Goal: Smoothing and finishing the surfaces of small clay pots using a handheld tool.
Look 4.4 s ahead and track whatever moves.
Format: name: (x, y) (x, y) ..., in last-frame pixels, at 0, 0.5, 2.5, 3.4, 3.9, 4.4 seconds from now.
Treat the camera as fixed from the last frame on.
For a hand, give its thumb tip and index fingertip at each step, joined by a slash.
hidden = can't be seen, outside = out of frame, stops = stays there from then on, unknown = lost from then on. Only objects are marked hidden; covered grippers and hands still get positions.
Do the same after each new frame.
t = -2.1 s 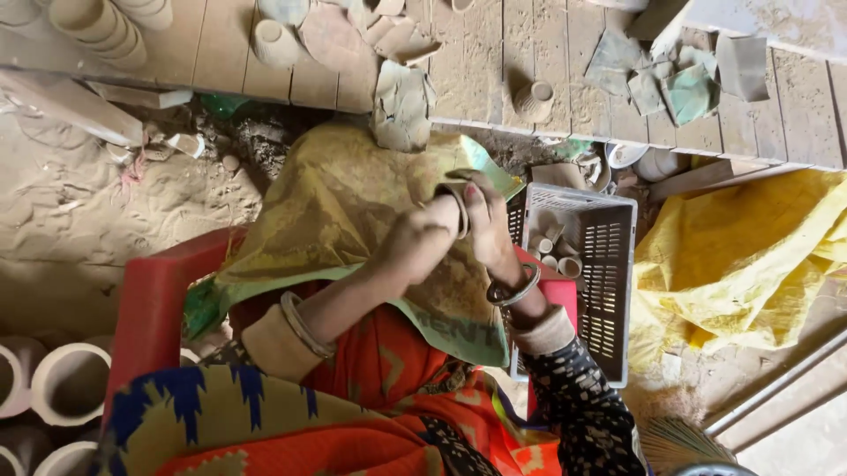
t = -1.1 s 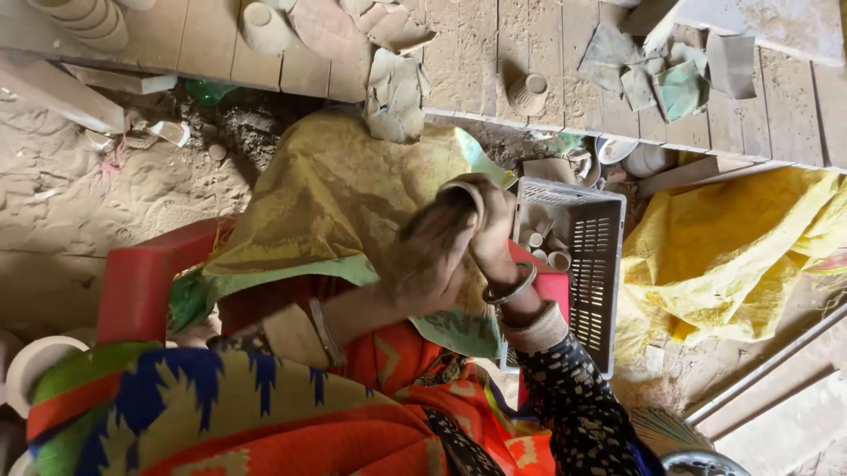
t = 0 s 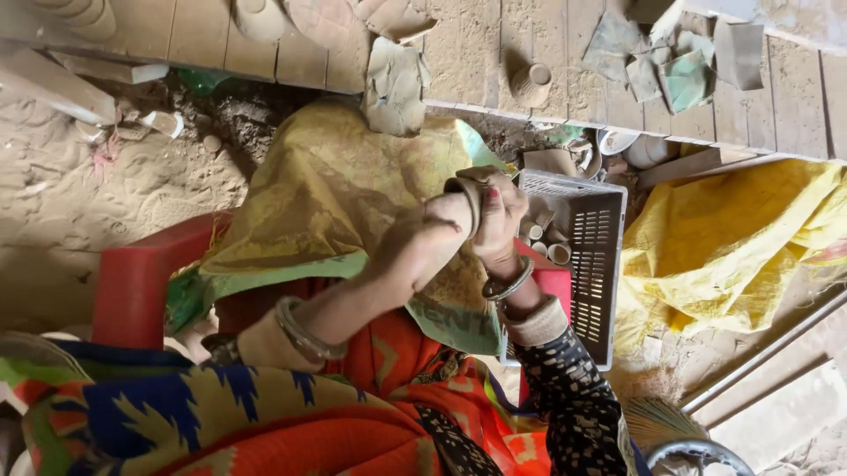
small ribbed clay cup: (466, 206) (465, 209) (432, 180) (420, 169) (501, 201) (496, 192)
pinkish sandpaper piece: (447, 216) (449, 239) hidden hidden (363, 209) (366, 223)
right hand: (474, 197)/(469, 174) (462, 197)/(452, 191) (440, 170)/(441, 153) (447, 167)/(430, 156) (520, 175)/(479, 172) (527, 172)/(486, 162)

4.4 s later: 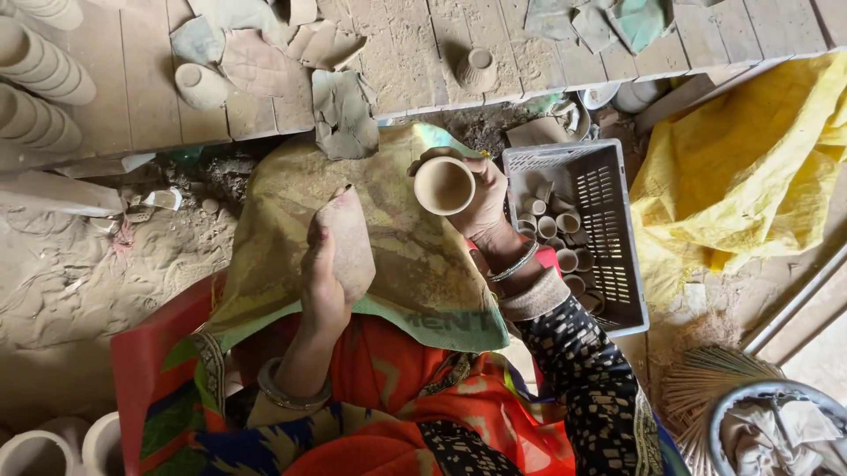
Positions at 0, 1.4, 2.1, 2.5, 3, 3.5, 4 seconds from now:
small ribbed clay cup: (445, 185) (439, 179) (438, 178) (438, 178) (436, 176) (439, 166) (458, 183)
pinkish sandpaper piece: (345, 243) (371, 240) stops
left hand: (320, 234)/(327, 213) (354, 228)/(366, 198) (355, 230)/(364, 202) (355, 233)/(361, 212) (355, 232)/(363, 211) (358, 233)/(366, 207) (357, 235)/(357, 212)
right hand: (469, 158)/(427, 159) (464, 153)/(430, 153) (464, 152)/(431, 151) (463, 153)/(430, 152) (463, 152)/(431, 150) (466, 143)/(437, 147) (472, 135)/(430, 164)

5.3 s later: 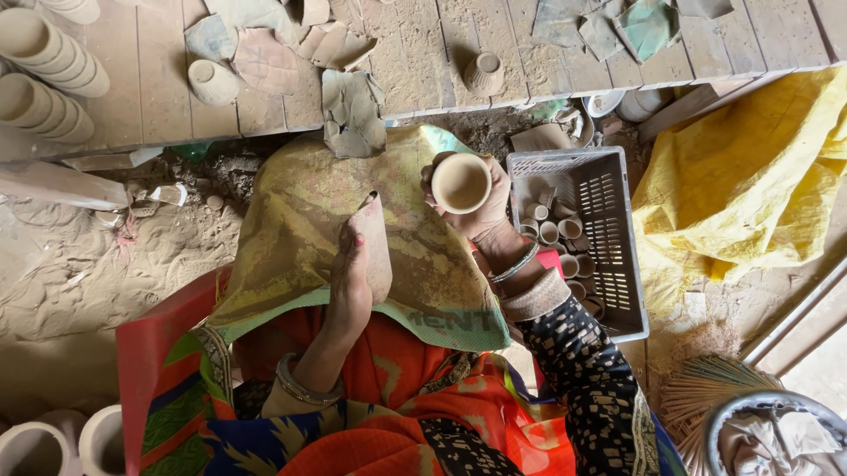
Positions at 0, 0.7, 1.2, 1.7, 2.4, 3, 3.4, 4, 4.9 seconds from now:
small ribbed clay cup: (462, 182) (399, 201) (395, 201) (374, 238) (406, 199) (395, 211) (405, 211) (399, 209) (384, 212)
pinkish sandpaper piece: (373, 246) (355, 218) (372, 227) (329, 201) (323, 218) (353, 214) (360, 215) (362, 200) (348, 203)
left hand: (356, 236)/(366, 209) (332, 210)/(352, 179) (365, 224)/(367, 199) (329, 206)/(322, 171) (299, 213)/(311, 205) (352, 239)/(355, 190) (381, 241)/(374, 200) (389, 222)/(375, 185) (339, 201)/(353, 201)
right hand: (479, 157)/(441, 162) (406, 231)/(400, 165) (387, 242)/(399, 171) (369, 271)/(375, 203) (440, 179)/(383, 180) (427, 202)/(397, 194) (404, 222)/(394, 208) (404, 222)/(396, 211) (397, 234)/(386, 217)

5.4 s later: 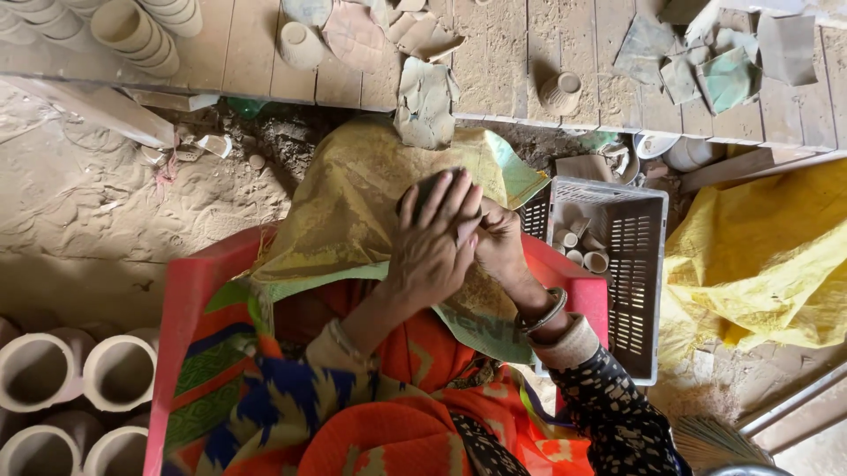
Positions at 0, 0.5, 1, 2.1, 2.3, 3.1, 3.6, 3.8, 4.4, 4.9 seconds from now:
small ribbed clay cup: (472, 218) (439, 213) (458, 202) (461, 210) (459, 211) (453, 218) (448, 222) (448, 212) (457, 209) (444, 221)
pinkish sandpaper piece: (443, 202) (417, 210) (412, 172) (430, 187) (431, 193) (442, 204) (435, 183) (424, 181) (425, 177) (398, 162)
left hand: (471, 224)/(469, 179) (435, 188)/(443, 163) (411, 190)/(423, 161) (455, 206)/(450, 176) (452, 214)/(444, 185) (465, 218)/(459, 164) (454, 203)/(456, 164) (416, 178)/(438, 160) (432, 200)/(425, 155) (394, 160)/(398, 134)
right hand: (456, 224)/(451, 211) (454, 240)/(447, 226) (459, 232)/(457, 217) (461, 231)/(455, 226) (460, 233)/(455, 225) (456, 229)/(451, 218) (454, 242)/(445, 236) (446, 248)/(444, 226) (450, 241)/(448, 231) (466, 233)/(454, 212)

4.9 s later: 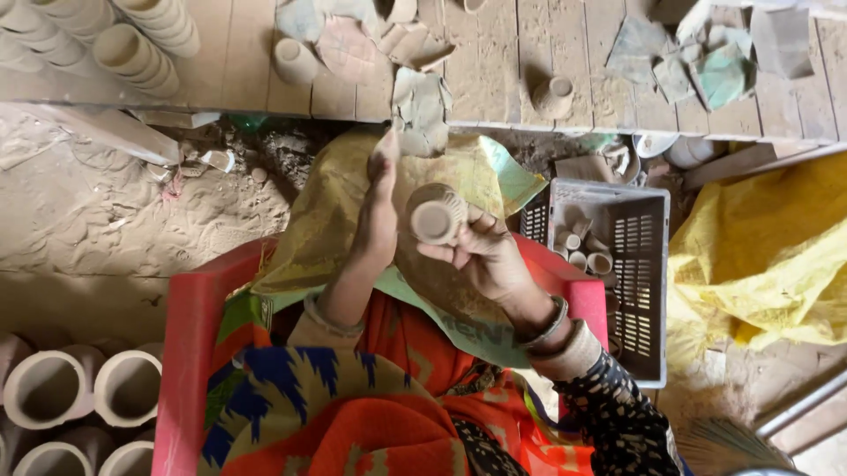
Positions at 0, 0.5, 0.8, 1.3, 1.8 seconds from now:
small ribbed clay cup: (435, 216) (470, 201) (482, 213) (516, 222) (496, 230)
pinkish sandpaper piece: (386, 159) (382, 187) (386, 189) (393, 197) (425, 210)
left hand: (381, 157)/(385, 131) (369, 181)/(365, 167) (375, 186)/(368, 174) (372, 189)/(366, 178) (379, 185)/(416, 197)
right hand: (457, 226)/(445, 205) (499, 189)/(466, 181) (520, 185)/(478, 177) (533, 176)/(491, 196) (512, 184)/(462, 198)

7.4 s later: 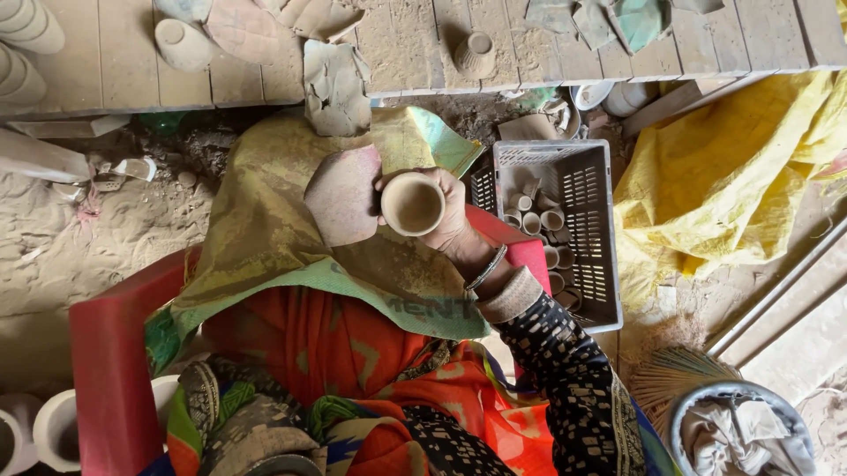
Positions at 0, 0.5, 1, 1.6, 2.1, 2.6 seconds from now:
small ribbed clay cup: (413, 204) (410, 202) (415, 204) (434, 183) (444, 180) (449, 179)
pinkish sandpaper piece: (344, 196) (341, 196) (346, 196) (367, 169) (385, 168) (390, 166)
right hand: (422, 171)/(383, 188) (423, 174)/(384, 189) (426, 169)/(386, 186) (451, 149)/(410, 156) (459, 148)/(421, 155) (463, 151)/(427, 161)

